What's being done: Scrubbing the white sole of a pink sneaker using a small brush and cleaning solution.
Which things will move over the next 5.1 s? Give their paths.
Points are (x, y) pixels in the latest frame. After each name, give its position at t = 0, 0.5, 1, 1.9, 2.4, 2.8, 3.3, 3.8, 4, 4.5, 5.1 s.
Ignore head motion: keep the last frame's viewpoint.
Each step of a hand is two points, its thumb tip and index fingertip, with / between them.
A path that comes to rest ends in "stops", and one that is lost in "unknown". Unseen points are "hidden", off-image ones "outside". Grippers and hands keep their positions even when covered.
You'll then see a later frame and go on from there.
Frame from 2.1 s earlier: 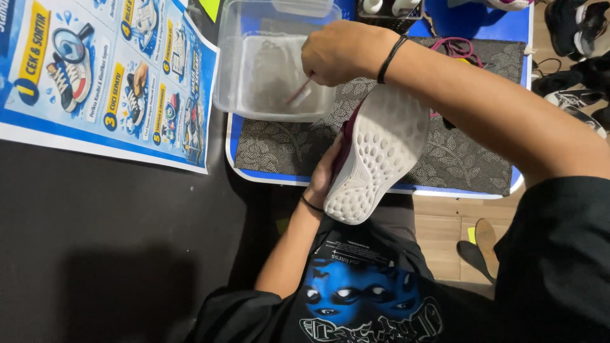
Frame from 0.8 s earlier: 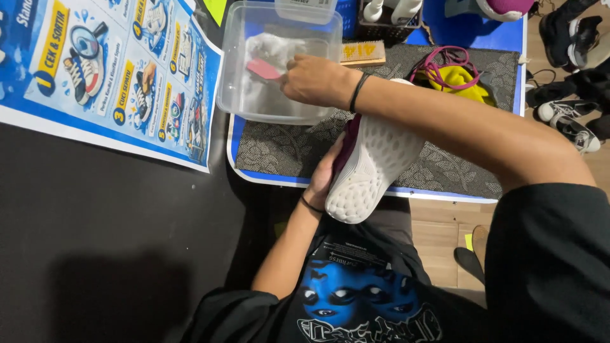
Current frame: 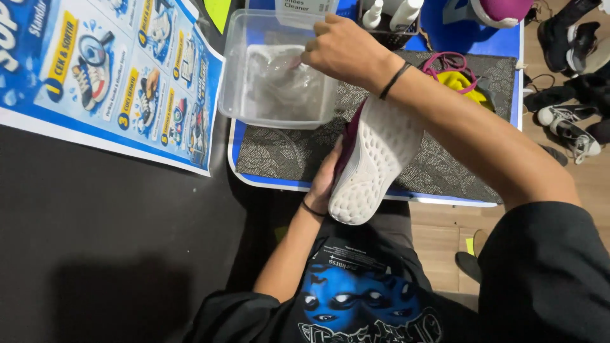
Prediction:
pink sneaker with white sole: (374, 154) (378, 152) (379, 152) (381, 144) (379, 115) (381, 120) (374, 127) stops
small pink scrub brush: (301, 60) (321, 43) (323, 49) (356, 47) (446, 128) (401, 169) (394, 153) (398, 141) (378, 183) (377, 177) (383, 172)
left hand: (342, 139)/(375, 136) (343, 143)/(370, 137) (348, 145)/(371, 137) (349, 140)/(370, 135) (357, 112)/(380, 110) (355, 112)/(373, 101) (356, 119)/(363, 112) (353, 120)/(357, 110) (351, 118)/(354, 109) (352, 120)/(358, 109) (349, 123)/(351, 111)
right hand: (301, 65)/(315, 63) (351, 51)/(332, 47) (348, 48)/(334, 47) (378, 52)/(372, 50) (462, 144)/(458, 137) (408, 188)/(407, 160) (400, 170)/(393, 148) (402, 160)/(395, 141) (385, 200)/(378, 179) (386, 195)/(377, 174) (386, 192)/(380, 169)

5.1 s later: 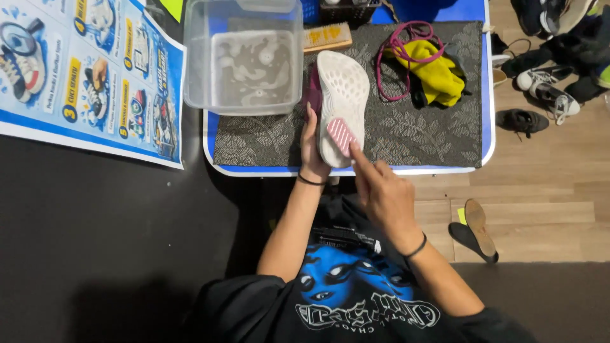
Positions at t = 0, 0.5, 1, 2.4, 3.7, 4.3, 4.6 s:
small pink scrub brush: (354, 150) (363, 117) (351, 132) (349, 107) (360, 122) (362, 127) (348, 166)
left hand: (319, 105)/(321, 93) (316, 103)/(317, 92) (317, 106)/(319, 94) (314, 106)/(319, 92) (314, 108)/(317, 95) (305, 105)/(335, 95) (303, 105)/(334, 94)
right hand: (360, 169)/(350, 147) (367, 139)/(360, 119) (359, 150)/(350, 128) (360, 125)/(347, 109) (368, 142)/(357, 123) (370, 147)/(359, 126) (359, 183)/(346, 162)

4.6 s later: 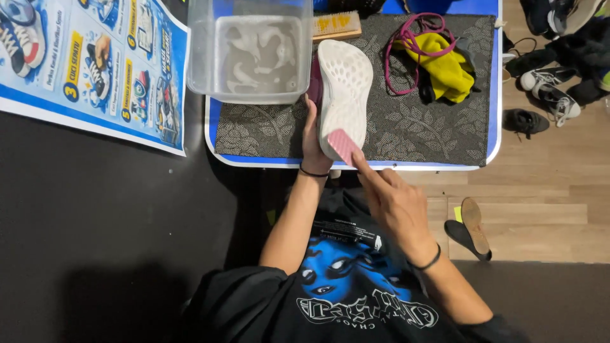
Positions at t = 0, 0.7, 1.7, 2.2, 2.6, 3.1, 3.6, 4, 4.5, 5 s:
small pink scrub brush: (355, 158) (358, 165) (379, 126) (357, 159) (366, 140) (370, 122) (378, 123) (350, 166) (349, 149) (367, 119)
right hand: (364, 175)/(353, 154) (366, 182)/(357, 161) (383, 145)/(376, 126) (364, 176)/(356, 156) (370, 160)/(367, 138) (374, 144)/(371, 122) (383, 144)/(376, 123) (361, 186)/(351, 165) (358, 170)/(348, 147) (372, 140)/(364, 119)

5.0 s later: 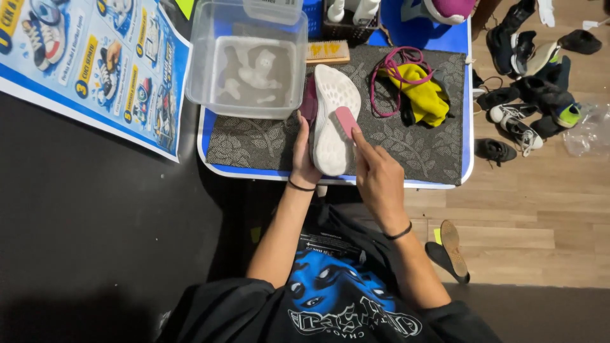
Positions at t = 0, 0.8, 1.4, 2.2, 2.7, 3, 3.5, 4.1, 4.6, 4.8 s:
small pink scrub brush: (355, 133) (330, 148) (347, 148) (344, 159) (362, 148) (334, 154) (344, 126) (357, 149) (339, 169) (358, 152)
left hand: (304, 111)/(330, 103) (306, 118)/(324, 110) (302, 112)/(332, 107) (300, 112)/(333, 108) (301, 110)/(335, 105) (300, 126)/(324, 123) (303, 114)/(332, 109) (302, 109)/(335, 105) (291, 109)/(328, 108) (300, 106)/(337, 104)
right hand: (359, 153)/(352, 133) (339, 169)/(327, 146) (353, 168)/(345, 145) (349, 179)/(342, 156) (364, 166)/(359, 146) (340, 176)/(334, 154) (352, 149)/(341, 126) (361, 168)/(355, 146) (348, 189)/(340, 169) (362, 172)/(356, 151)

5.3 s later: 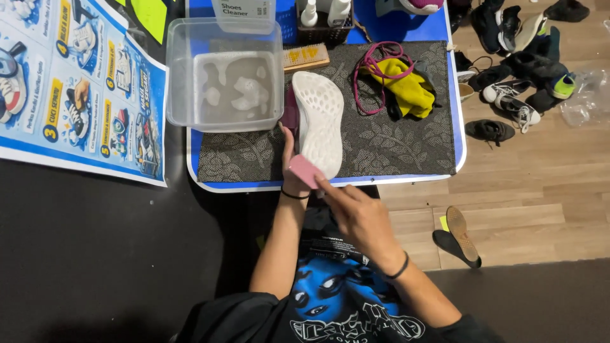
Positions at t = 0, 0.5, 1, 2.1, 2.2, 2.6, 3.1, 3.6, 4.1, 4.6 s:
small pink scrub brush: (317, 181) (322, 161) (335, 166) (379, 152) (371, 150) (375, 147) stops
yellow and dark grey cloth: (406, 90) (406, 90) (406, 90) (406, 90) (406, 90) (408, 89) (424, 82) (506, 93) (321, 159) (328, 118)
left hand: (302, 157)/(294, 124) (284, 125)/(318, 116) (286, 122)/(315, 110) (280, 118)/(318, 109) (280, 119)/(318, 111) (281, 119)/(318, 111) (282, 123)/(318, 112) (283, 128)/(318, 112) (288, 125)/(325, 119) (290, 118)/(315, 105)
right hand: (328, 199)/(318, 184) (331, 182)/(321, 162) (346, 185)/(336, 165) (384, 156)/(378, 155) (377, 150)/(374, 152) (416, 106)/(427, 93) (437, 90)/(450, 81) (541, 73)/(533, 71) (316, 175)/(318, 148) (343, 117)/(334, 112)

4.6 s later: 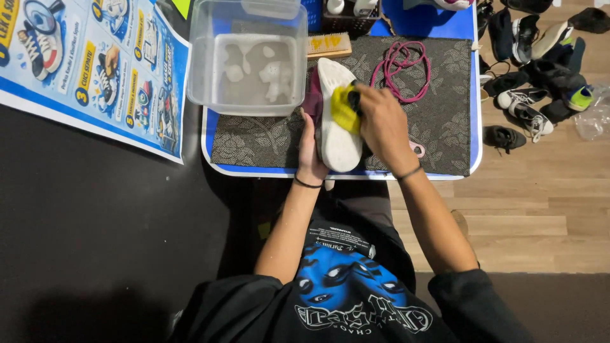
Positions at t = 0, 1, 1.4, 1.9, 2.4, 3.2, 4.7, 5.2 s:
pink sneaker with white sole: (334, 115) (335, 109) (336, 116) (338, 111) (335, 100) (336, 113) stops
yellow and dark grey cloth: (347, 108) (336, 136) (349, 79) (337, 150) (328, 120) (340, 163) (341, 142) (359, 181)
left hand: (309, 105)/(334, 94) (307, 113)/(333, 104) (302, 109)/(331, 100) (306, 109)/(341, 104) (303, 108)/(330, 103) (303, 105)/(336, 98) stops
right hand: (361, 107)/(353, 102) (345, 144)/(336, 134) (352, 82)/(350, 69) (333, 171)/(333, 154) (334, 133)/(329, 113) (336, 194)/(323, 175) (347, 152)/(343, 136) (357, 193)/(358, 176)

